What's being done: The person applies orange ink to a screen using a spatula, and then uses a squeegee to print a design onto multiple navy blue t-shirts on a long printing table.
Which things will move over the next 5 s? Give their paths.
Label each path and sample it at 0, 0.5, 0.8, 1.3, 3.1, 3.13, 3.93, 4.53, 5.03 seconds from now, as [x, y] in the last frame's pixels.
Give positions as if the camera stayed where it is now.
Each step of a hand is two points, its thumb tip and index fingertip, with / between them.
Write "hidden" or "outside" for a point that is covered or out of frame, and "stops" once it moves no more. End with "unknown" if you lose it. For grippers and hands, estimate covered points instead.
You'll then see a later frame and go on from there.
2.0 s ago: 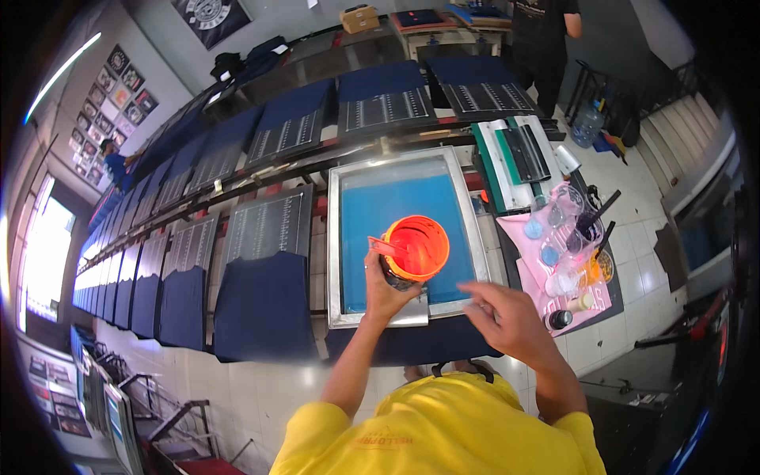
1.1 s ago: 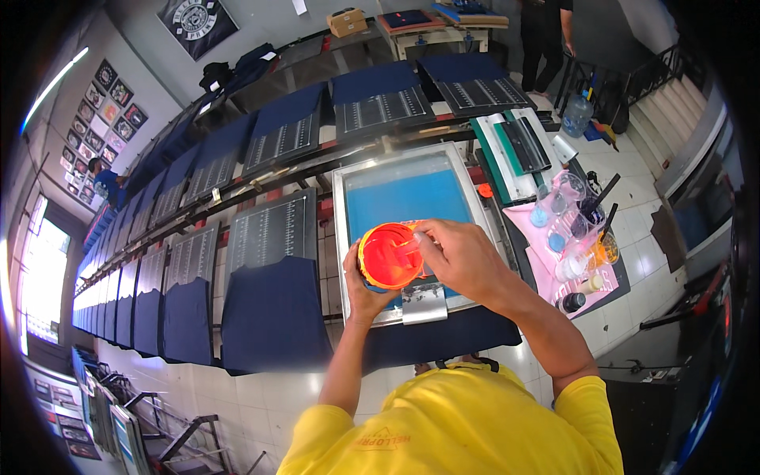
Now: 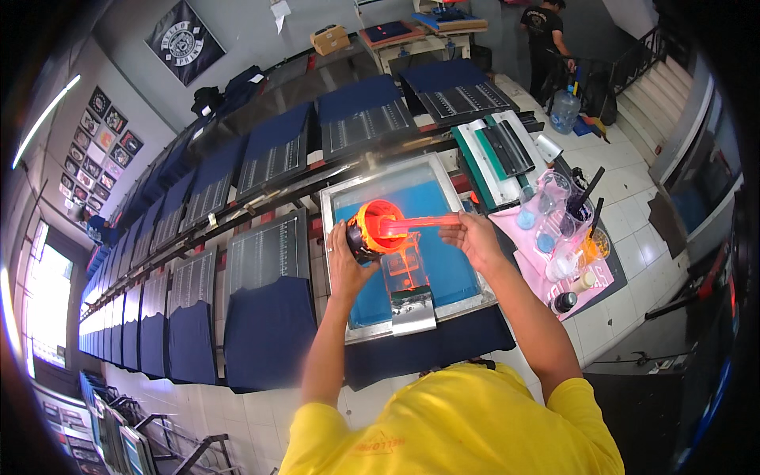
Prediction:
black tub of orange ink: [375, 230] [367, 233] [359, 231] [359, 215] [339, 226] [340, 227] [349, 235] [351, 243] [354, 242]
red spatula: [423, 222] [425, 217] [440, 215] [442, 233] [386, 275] [386, 275] [389, 220] [408, 226] [409, 244]
left hand: [376, 258]/[345, 222] [371, 260]/[338, 227] [363, 259]/[333, 227] [371, 241]/[336, 217] [349, 253]/[317, 226] [349, 253]/[317, 226] [348, 259]/[322, 223] [345, 264]/[323, 231] [344, 259]/[329, 229]
right hand: [461, 211]/[448, 216] [475, 208]/[461, 212] [482, 209]/[471, 212] [465, 234]/[461, 233] [392, 300]/[390, 289] [397, 295]/[392, 284] [408, 229]/[407, 223] [420, 215]/[423, 223] [438, 230]/[434, 241]

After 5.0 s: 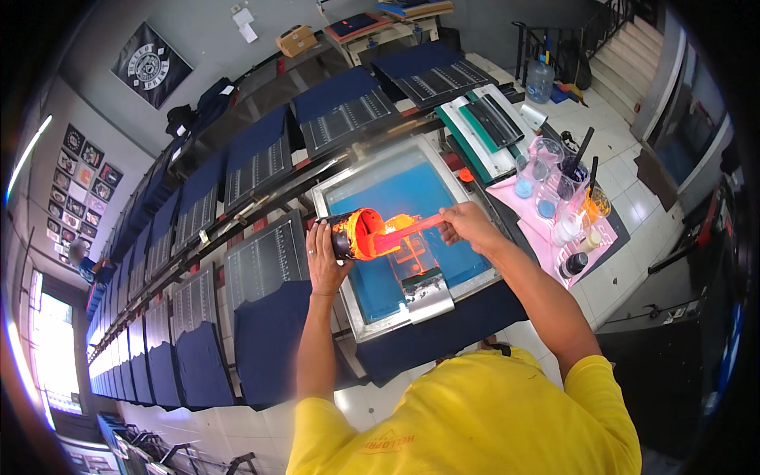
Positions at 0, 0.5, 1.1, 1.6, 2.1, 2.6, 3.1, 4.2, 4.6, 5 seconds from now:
black tub of orange ink: [355, 235] [352, 228] [353, 213] [347, 214] [343, 212] [364, 215] [370, 214] [614, 236] [671, 224] [657, 205]
red spatula: [410, 229] [406, 225] [442, 212] [446, 238] [447, 239] [445, 207] [395, 194] [473, 182] [606, 176] [611, 194]
left hand: [347, 255]/[329, 225] [356, 251]/[323, 224] [367, 241]/[327, 217] [366, 237]/[325, 220] [365, 232]/[322, 217] [378, 241]/[339, 216] [386, 241]/[346, 212] [596, 282]/[580, 230] [657, 253]/[649, 223] [649, 236]/[638, 208]
right hand: [440, 209]/[437, 222] [456, 218]/[450, 227] [478, 210]/[468, 217] [474, 262]/[468, 258] [478, 265]/[473, 261] [479, 224]/[475, 213] [413, 182]/[414, 170] [675, 295]/[671, 284] [686, 310]/[684, 304] [675, 276]/[673, 275]

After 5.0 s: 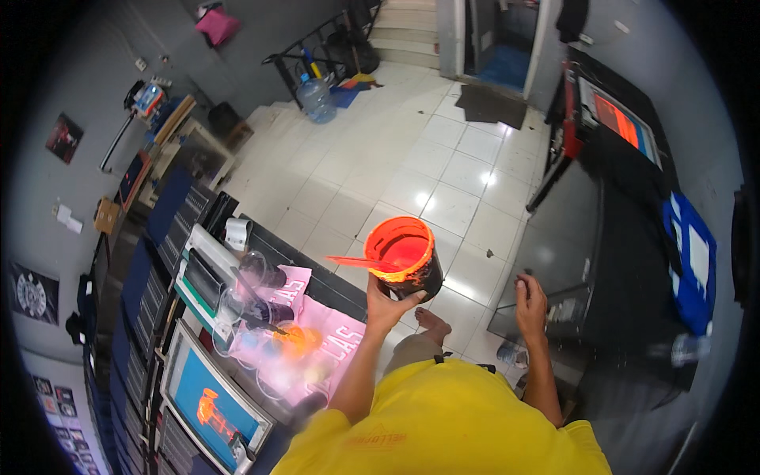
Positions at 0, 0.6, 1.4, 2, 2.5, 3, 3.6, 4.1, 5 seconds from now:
black tub of orange ink: [405, 259] [374, 215] [314, 197] [306, 234] [303, 257] [305, 256] [305, 256] [305, 256] hidden
red spatula: [354, 262] [372, 251] [312, 213] [301, 241] [294, 268] [291, 236] hidden hidden hidden
left hand: [424, 293]/[394, 262] [404, 246]/[368, 235] [344, 204]/[316, 220] [326, 236]/[311, 250] [322, 257]/[309, 274] [325, 246]/[324, 237] [399, 233]/[408, 237] [445, 279]/[447, 277] [464, 377]/[465, 373]
right hand: [520, 285]/[520, 279] [491, 257]/[496, 265] [422, 169]/[428, 175] [362, 193]/[366, 196] [362, 205]/[367, 209] [364, 190]/[371, 193] [386, 165]/[392, 163] [372, 226]/[370, 225] [421, 378]/[425, 382]

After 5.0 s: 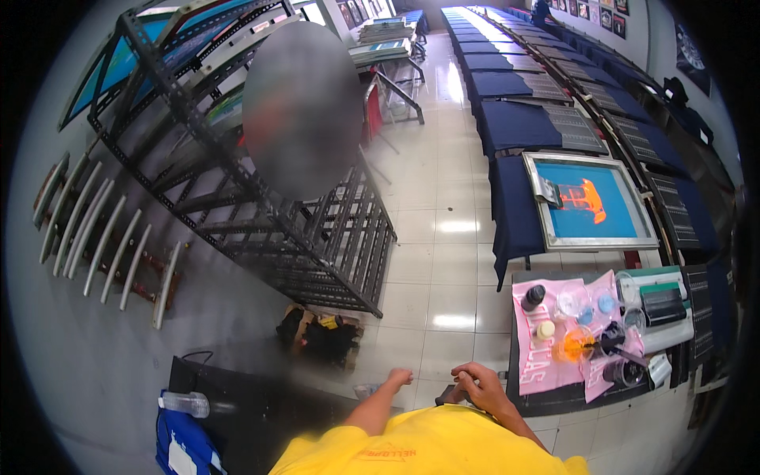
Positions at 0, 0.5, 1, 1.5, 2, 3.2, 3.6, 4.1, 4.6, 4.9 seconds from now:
aluminium screen frame with blue mesh: [588, 199] [588, 199] [588, 199] [588, 199] [586, 205] [587, 208] [587, 208] [587, 208] [587, 208] [588, 221]
left hand: [412, 369]/[413, 372] [397, 327]/[397, 332] [437, 211]/[439, 215] [515, 155]/[519, 155] [538, 169]/[541, 168] [530, 120]/[531, 115] [531, 117]/[532, 114] [529, 109]/[527, 110] [532, 142]/[538, 141] [534, 167]/[544, 164]
right hand: [460, 378]/[455, 374] [478, 314]/[474, 310] [512, 235]/[513, 231] [560, 263]/[571, 267] [569, 277]/[575, 279] [574, 296]/[581, 304] [558, 307]/[565, 316] [549, 298]/[557, 305] [562, 275]/[571, 281] [562, 289]/[568, 295]

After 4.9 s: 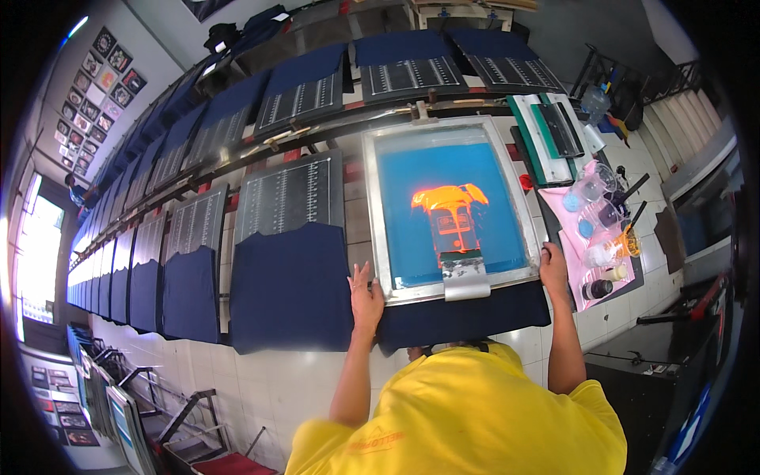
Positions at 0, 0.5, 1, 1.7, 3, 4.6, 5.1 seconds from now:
small metal-handled squeegee: [464, 275] [464, 275] [465, 276] [465, 226] [462, 250] [460, 282] [460, 282]
left hand: [374, 280]/[367, 263] [372, 280]/[370, 265] [394, 309]/[394, 302] [444, 293]/[458, 301] [446, 296]/[460, 306] [370, 266]/[367, 255] [370, 264]/[368, 254]
right hand: [546, 251]/[546, 243] [536, 247]/[536, 244] [484, 300]/[478, 277] [480, 238]/[478, 221] [476, 259]/[471, 243] [531, 231]/[530, 224] [528, 231]/[530, 223]

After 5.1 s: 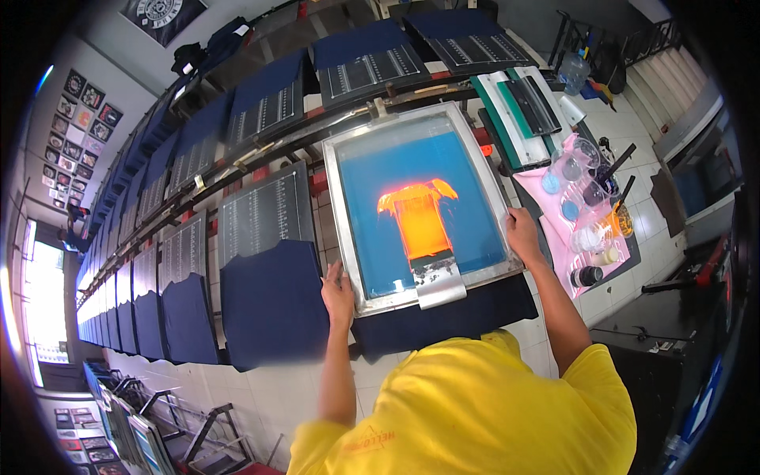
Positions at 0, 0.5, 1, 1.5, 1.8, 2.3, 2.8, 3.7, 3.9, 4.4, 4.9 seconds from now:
small metal-handled squeegee: [438, 280] [436, 278] [435, 279] [418, 216] [434, 275] [416, 214] [420, 227] [440, 281] stops
left hand: [345, 275]/[342, 264] [419, 302]/[424, 283] [421, 298]/[423, 279] [398, 229]/[401, 211] [417, 291]/[420, 270] [396, 219]/[399, 208] [400, 239]/[404, 222] [385, 283]/[369, 263] [364, 274]/[340, 260] stops
right hand: [507, 219]/[508, 210] [461, 294]/[448, 277] [454, 281]/[450, 273] [432, 217]/[426, 210] [450, 272]/[446, 263] [430, 211]/[429, 204] [439, 229]/[433, 216] [483, 261]/[489, 243] [513, 230]/[518, 221] [512, 213]/[511, 210] [515, 215]/[514, 210]

